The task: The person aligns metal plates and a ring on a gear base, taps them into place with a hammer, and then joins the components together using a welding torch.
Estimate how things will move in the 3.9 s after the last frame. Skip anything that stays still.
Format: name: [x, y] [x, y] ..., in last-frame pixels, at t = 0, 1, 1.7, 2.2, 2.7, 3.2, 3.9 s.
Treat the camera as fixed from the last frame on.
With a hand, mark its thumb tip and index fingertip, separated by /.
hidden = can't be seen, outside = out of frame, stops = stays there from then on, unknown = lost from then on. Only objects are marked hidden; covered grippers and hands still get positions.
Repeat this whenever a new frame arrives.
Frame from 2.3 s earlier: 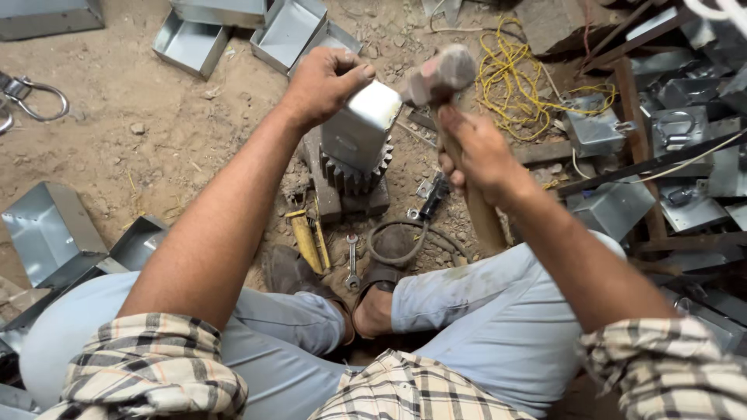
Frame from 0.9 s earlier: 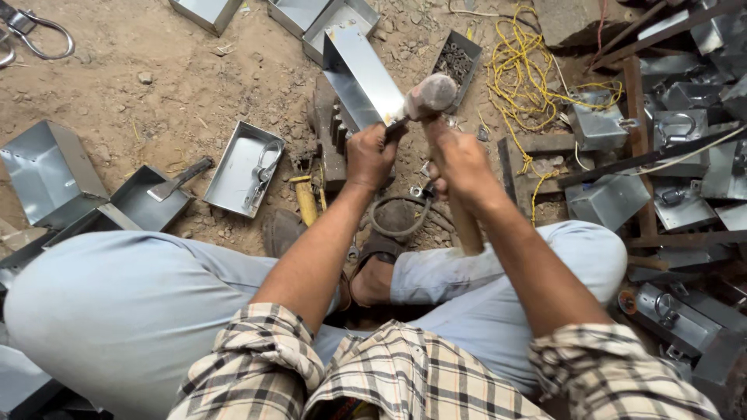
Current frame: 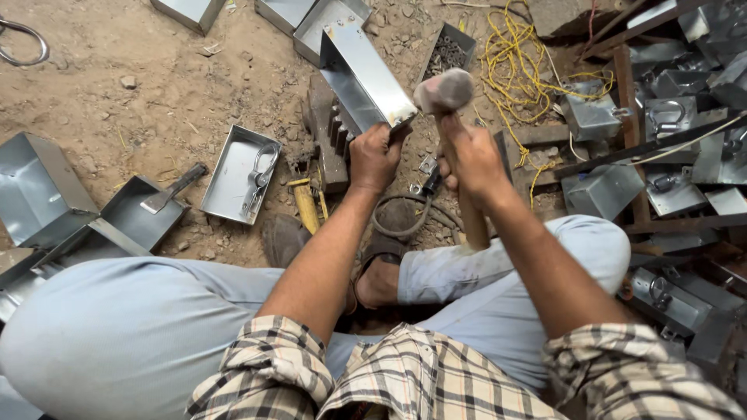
wooden-handled hammer: [456, 145] [443, 160] [455, 158] [443, 159] [439, 152] [472, 179] [467, 200]
welded sheet-metal box: [364, 82] [367, 81] [369, 82] [363, 79] [362, 75] [371, 79] [367, 116]
left hand: [405, 133]/[402, 132] [410, 128]/[399, 134] [406, 130]/[398, 131] [403, 129]/[398, 131] [406, 128]/[402, 128] [414, 126]/[396, 130] [386, 86]/[372, 83]
right hand: [449, 123]/[441, 154] [435, 134]/[433, 163] [440, 133]/[440, 163] [436, 132]/[431, 163] [430, 130]/[428, 161] [470, 157]/[459, 180] [470, 175]/[455, 199]

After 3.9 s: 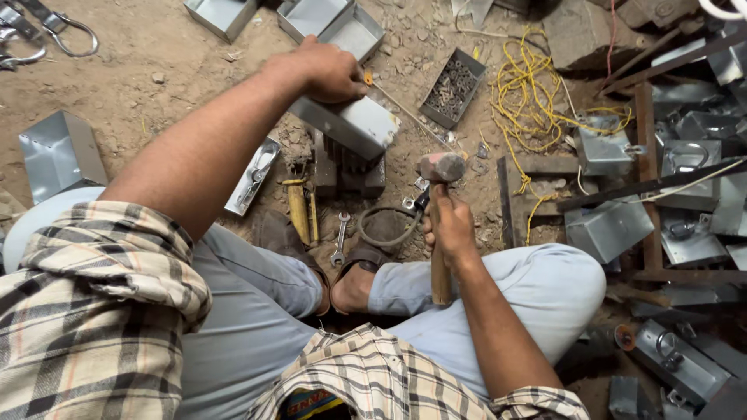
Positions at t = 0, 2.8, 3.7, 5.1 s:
wooden-handled hammer: [440, 212] [422, 190] [416, 197] [420, 200]
welded sheet-metal box: [348, 119] outside outside outside
left hand: [367, 92]/[357, 88] outside outside outside
right hand: [444, 187]/[430, 210] [427, 176]/[411, 202] [422, 183]/[404, 207] [424, 181]/[409, 209]

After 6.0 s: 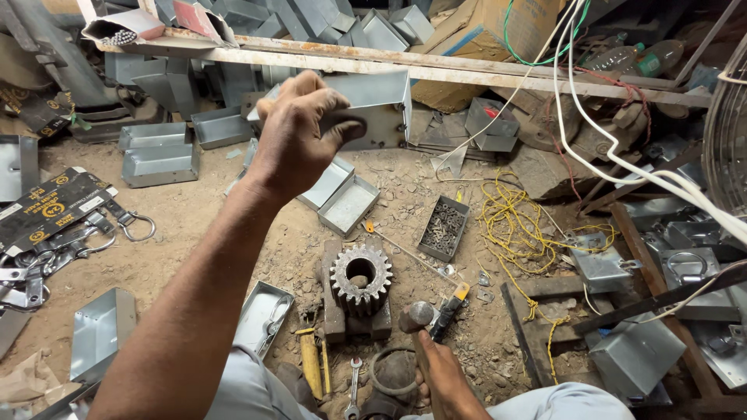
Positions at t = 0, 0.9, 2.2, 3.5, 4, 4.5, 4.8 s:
wooden-handled hammer: [425, 352] [424, 354] [422, 355] [424, 360] [429, 369] [429, 365] [427, 363]
welded sheet-metal box: [344, 112] [323, 88] [332, 139] [338, 164] [350, 263] [359, 296] [354, 296]
left hand: [358, 130]/[352, 113] [355, 129]/[339, 122] [344, 150]/[332, 139] [331, 168]/[336, 176] [345, 257]/[350, 265] [352, 290]/[359, 298] [348, 285]/[355, 295]

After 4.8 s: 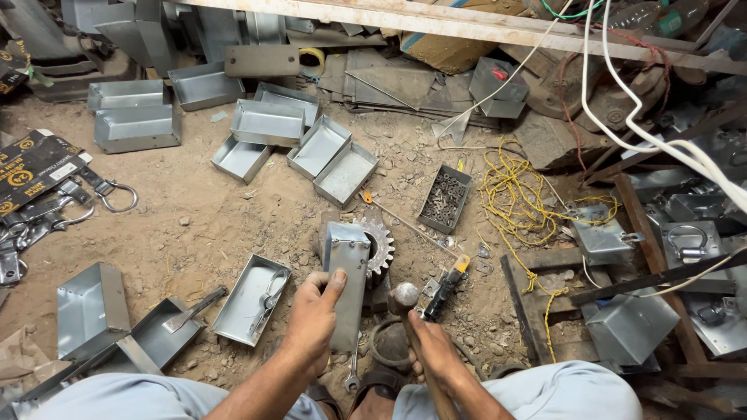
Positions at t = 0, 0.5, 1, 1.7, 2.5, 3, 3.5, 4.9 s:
wooden-handled hammer: [418, 344] [424, 353] [425, 356] [426, 359] [426, 353] [421, 353] [422, 351] [433, 365]
welded sheet-metal box: [345, 280] [352, 260] [354, 259] [351, 238] [343, 234] [346, 235] [347, 237] [356, 277]
left hand: [339, 270]/[347, 279] [349, 269]/[348, 275] [347, 261]/[344, 266] [331, 243]/[330, 238] [345, 270]/[350, 270] [364, 279]/[365, 280] [373, 285]/[369, 287] [370, 336]/[368, 335]

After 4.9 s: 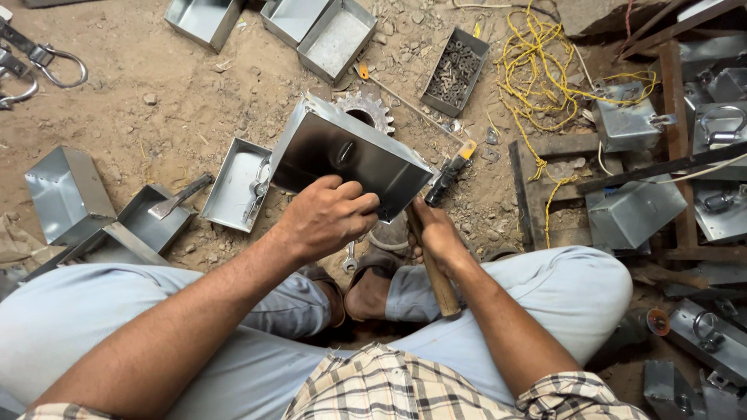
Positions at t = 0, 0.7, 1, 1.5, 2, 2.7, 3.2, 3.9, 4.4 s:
wooden-handled hammer: [427, 251] [427, 250] [426, 250] [423, 238] [421, 236] [428, 231] [416, 169] [451, 190] [467, 206]
welded sheet-metal box: [348, 159] [346, 143] [346, 147] [328, 134] [347, 142] [319, 142] [318, 138] [326, 140] [345, 101]
left hand: [363, 222]/[362, 221] [366, 213]/[361, 213] [364, 213]/[355, 216] [352, 176]/[349, 181] [348, 136]/[351, 134] [346, 114]/[343, 113] [350, 116]/[342, 126] [357, 136]/[348, 108] [349, 126]/[354, 119]
right hand: [422, 195]/[408, 225] [419, 197]/[409, 228] [419, 196]/[409, 228] [418, 198]/[409, 229] [417, 198]/[407, 228] [420, 201]/[413, 221] [413, 136]/[403, 170] [454, 168]/[440, 187] [477, 167]/[453, 200]

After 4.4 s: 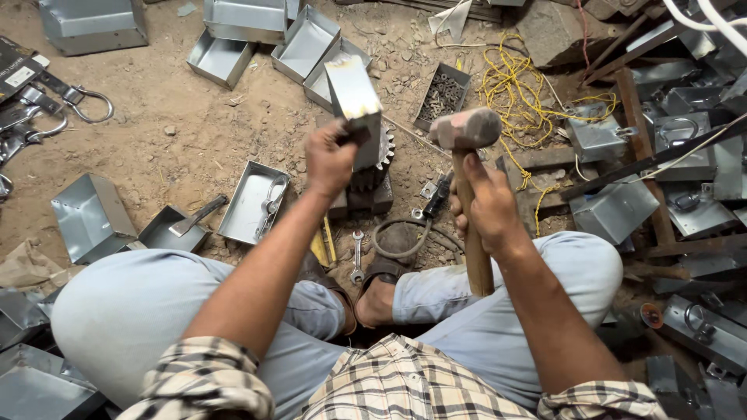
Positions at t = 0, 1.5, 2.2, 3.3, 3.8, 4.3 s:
wooden-handled hammer: [470, 189] [435, 143] [431, 139] [422, 143] [410, 149] [424, 146]
left hand: [360, 133]/[365, 126] [375, 133]/[374, 138] [373, 135]/[373, 136] [379, 134]/[376, 139] stops
right hand: [477, 152]/[457, 187] [414, 106]/[426, 141] [412, 111]/[416, 147] [398, 120]/[408, 153] [386, 117]/[397, 148] [407, 105]/[411, 142]

